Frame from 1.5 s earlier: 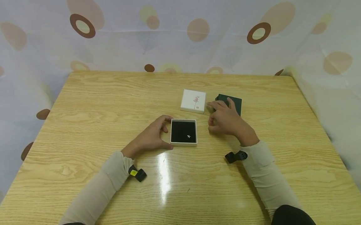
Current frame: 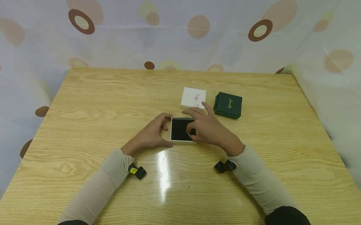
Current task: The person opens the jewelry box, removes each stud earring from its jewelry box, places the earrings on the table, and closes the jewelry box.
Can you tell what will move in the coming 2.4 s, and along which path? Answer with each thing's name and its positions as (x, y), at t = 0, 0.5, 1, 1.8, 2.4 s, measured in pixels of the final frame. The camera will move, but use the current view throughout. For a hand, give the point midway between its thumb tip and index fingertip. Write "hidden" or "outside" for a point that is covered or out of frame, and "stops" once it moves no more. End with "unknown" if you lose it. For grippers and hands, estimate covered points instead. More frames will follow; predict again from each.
small silver stud earring: (189, 135) (189, 134) (189, 133) (217, 126) (216, 129)
right hand: (193, 134) (193, 134) (194, 132) (221, 125) (220, 128)

